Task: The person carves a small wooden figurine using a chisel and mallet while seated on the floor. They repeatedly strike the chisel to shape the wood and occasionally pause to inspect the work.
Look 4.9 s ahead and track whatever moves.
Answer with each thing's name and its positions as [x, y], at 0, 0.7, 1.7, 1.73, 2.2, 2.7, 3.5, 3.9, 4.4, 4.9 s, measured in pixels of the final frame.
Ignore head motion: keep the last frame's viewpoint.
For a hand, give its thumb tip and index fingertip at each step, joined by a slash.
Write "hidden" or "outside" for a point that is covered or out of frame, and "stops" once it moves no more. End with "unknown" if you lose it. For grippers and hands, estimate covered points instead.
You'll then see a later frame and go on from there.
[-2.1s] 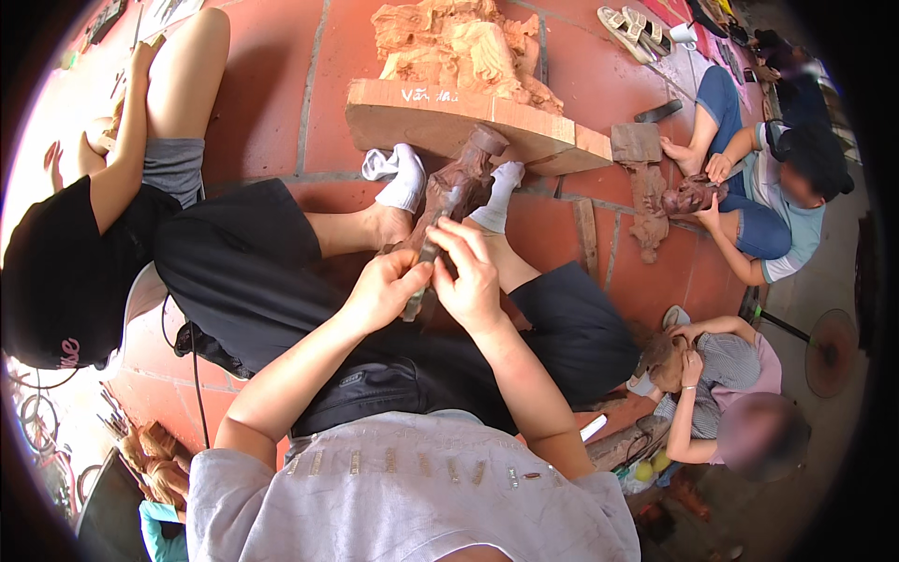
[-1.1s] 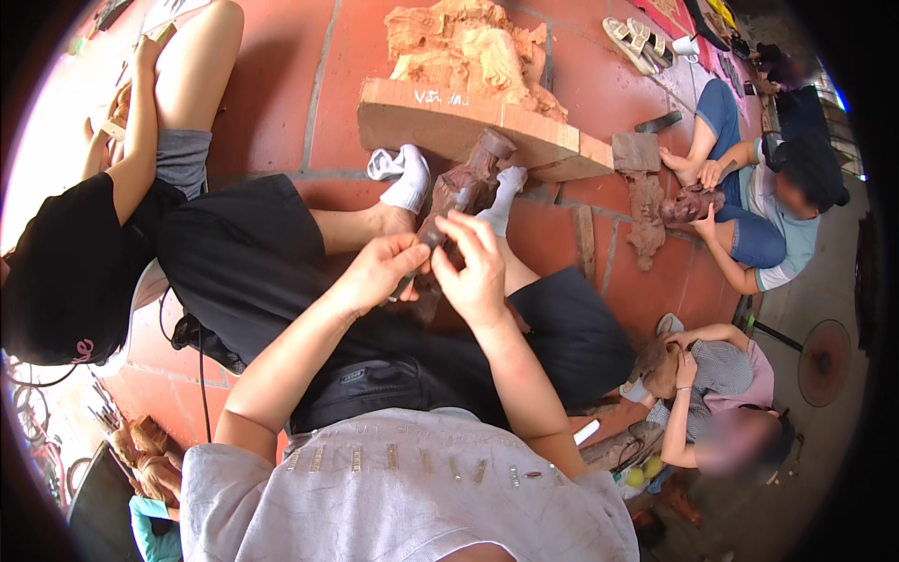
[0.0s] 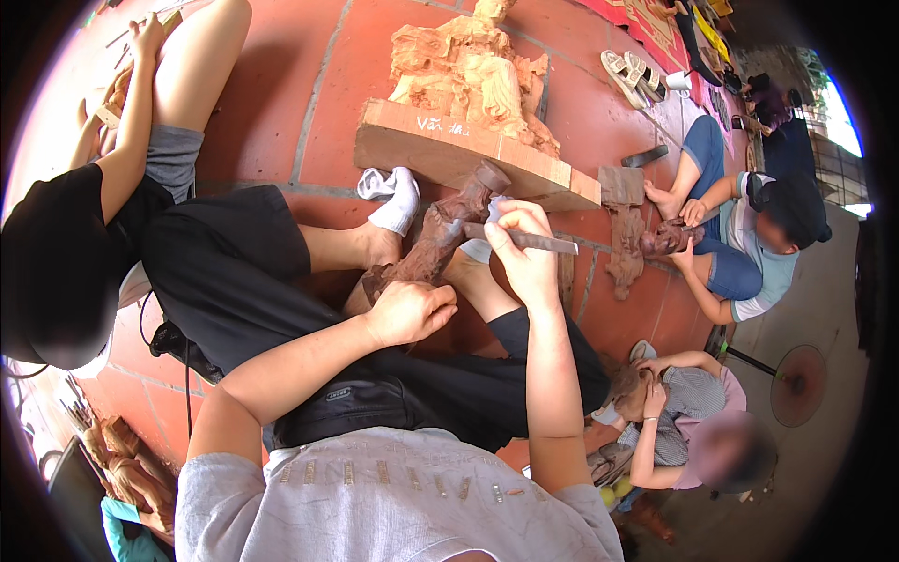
flat metal chisel: [521, 239] [515, 221] [499, 196] [504, 194] [511, 198] [526, 207] [506, 219] [525, 206] [510, 229] [528, 216]
right hand: [486, 231]/[493, 230] [481, 216]/[486, 218] [471, 199]/[485, 210] [474, 197]/[488, 208] [477, 194]/[490, 208] [481, 208]/[487, 209] [473, 216]/[483, 214] [481, 211]/[485, 212] [480, 217]/[483, 214] [480, 219]/[484, 216]

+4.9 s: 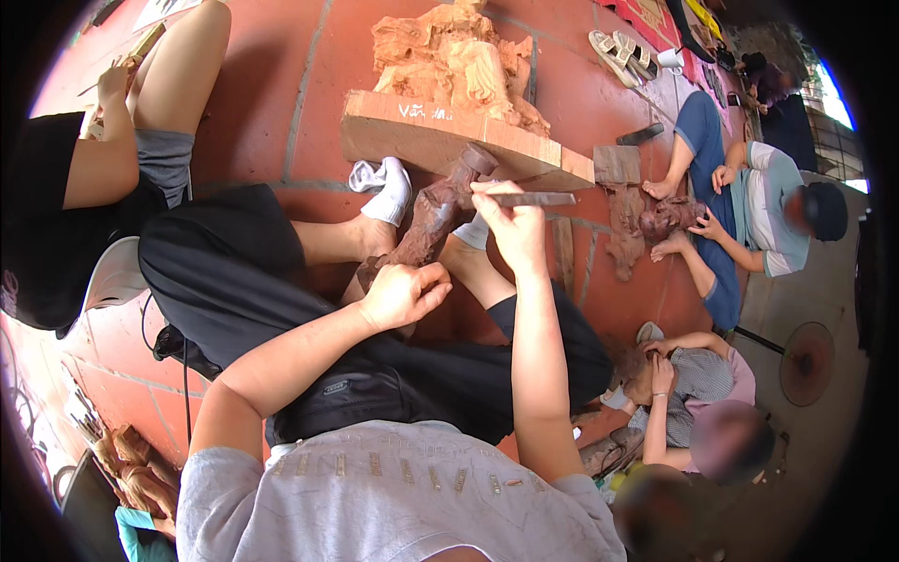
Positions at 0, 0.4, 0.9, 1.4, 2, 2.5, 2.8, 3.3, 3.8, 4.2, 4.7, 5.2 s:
flat metal chisel: [520, 200] [505, 216] [513, 197] [499, 220] [500, 226] [519, 206] [520, 202] [498, 209] [523, 191] [494, 187] [515, 187] [491, 195]
right hand: [471, 205]/[475, 202] [462, 215]/[469, 210] [469, 200]/[474, 200] [463, 214]/[470, 212] [461, 225]/[470, 219] [475, 209]/[480, 207] [472, 208]/[477, 208] [462, 210]/[469, 209] [466, 199]/[476, 203] [454, 196]/[467, 188] [468, 191]/[477, 189] [469, 195]/[475, 200]

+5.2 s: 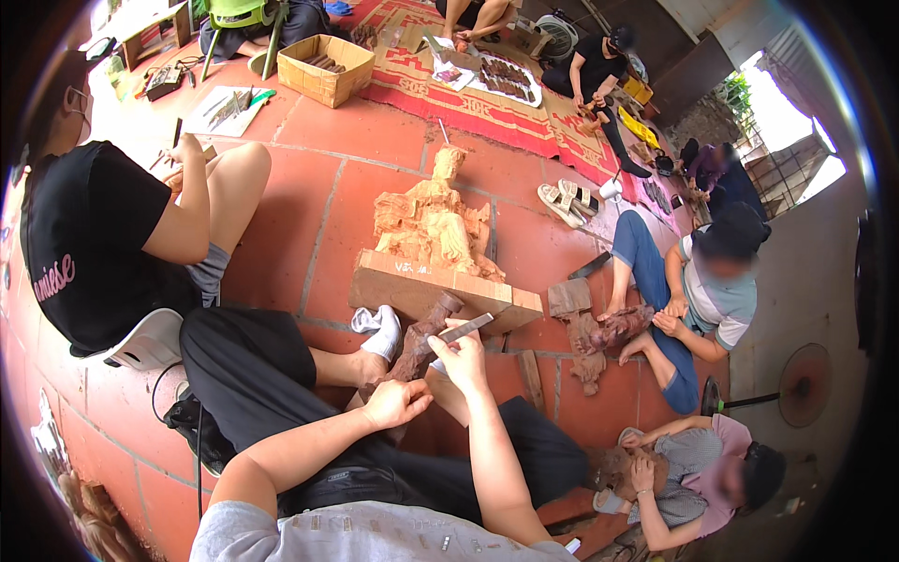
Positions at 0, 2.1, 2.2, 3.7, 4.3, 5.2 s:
flat metal chisel: [461, 329] [505, 391] [504, 394] [451, 359] [450, 348] [460, 344]
left hand: [431, 400]/[425, 397] [424, 343]/[424, 341] [424, 340]/[422, 339] [431, 422]/[427, 414] stops
right hand: [444, 330]/[449, 334] [485, 380]/[480, 377] [483, 381]/[480, 377] [436, 360]/[446, 357] stops

